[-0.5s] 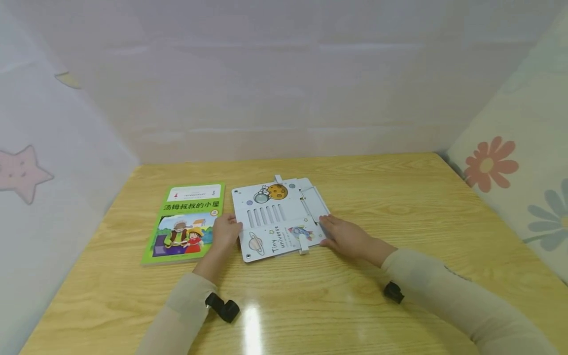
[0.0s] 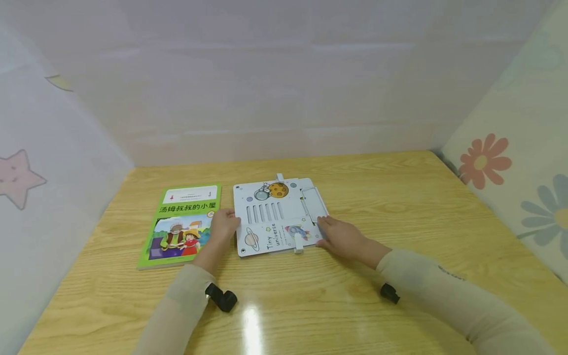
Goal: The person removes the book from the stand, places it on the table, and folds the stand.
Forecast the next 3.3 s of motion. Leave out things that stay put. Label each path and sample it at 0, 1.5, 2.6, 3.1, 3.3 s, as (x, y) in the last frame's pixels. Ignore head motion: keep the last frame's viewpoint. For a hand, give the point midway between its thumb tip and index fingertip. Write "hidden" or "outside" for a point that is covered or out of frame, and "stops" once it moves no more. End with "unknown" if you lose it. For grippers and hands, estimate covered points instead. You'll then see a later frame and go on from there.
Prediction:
right hand: (324, 232) (299, 240) (298, 239) (300, 215) (303, 199)

